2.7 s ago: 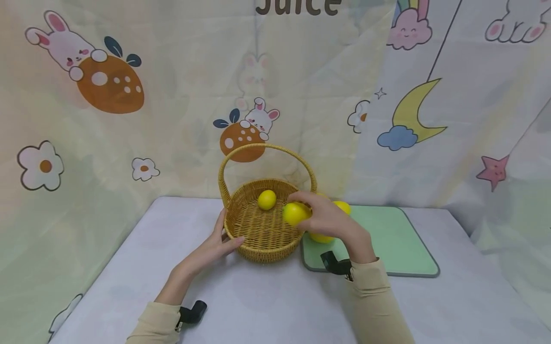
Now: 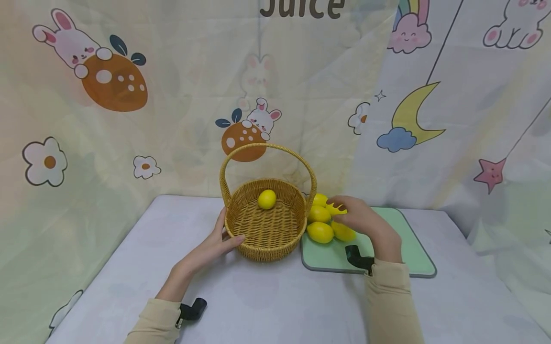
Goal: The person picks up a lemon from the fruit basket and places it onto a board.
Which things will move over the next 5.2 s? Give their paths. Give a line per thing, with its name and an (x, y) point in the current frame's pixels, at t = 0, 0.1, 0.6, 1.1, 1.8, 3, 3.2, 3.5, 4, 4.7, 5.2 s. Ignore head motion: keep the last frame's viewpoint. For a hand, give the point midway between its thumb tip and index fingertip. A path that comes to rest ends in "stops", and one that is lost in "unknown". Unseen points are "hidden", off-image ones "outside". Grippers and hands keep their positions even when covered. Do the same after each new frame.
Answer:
yellow lemon: (267, 200) (267, 200) (267, 200) (267, 200) (264, 199) (261, 218) (263, 224) (266, 221) (279, 216) (319, 230) (322, 252)
right hand: (332, 212) (327, 212) (290, 214) (270, 211) (262, 198) (262, 218) (262, 224) (266, 223) (278, 220) (318, 232) (322, 252)

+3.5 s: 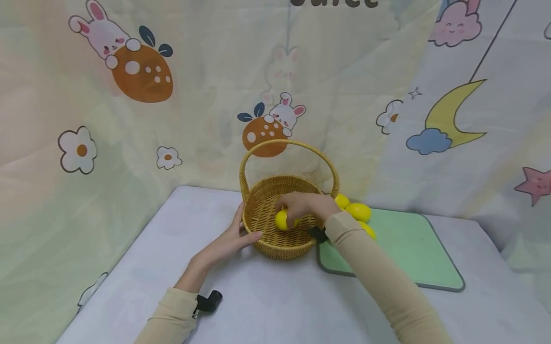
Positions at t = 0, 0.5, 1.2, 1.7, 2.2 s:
yellow lemon: (284, 220) (298, 216) (340, 233) (341, 255) (344, 256)
right hand: (284, 221) (297, 220) (338, 235) (342, 255) (348, 253)

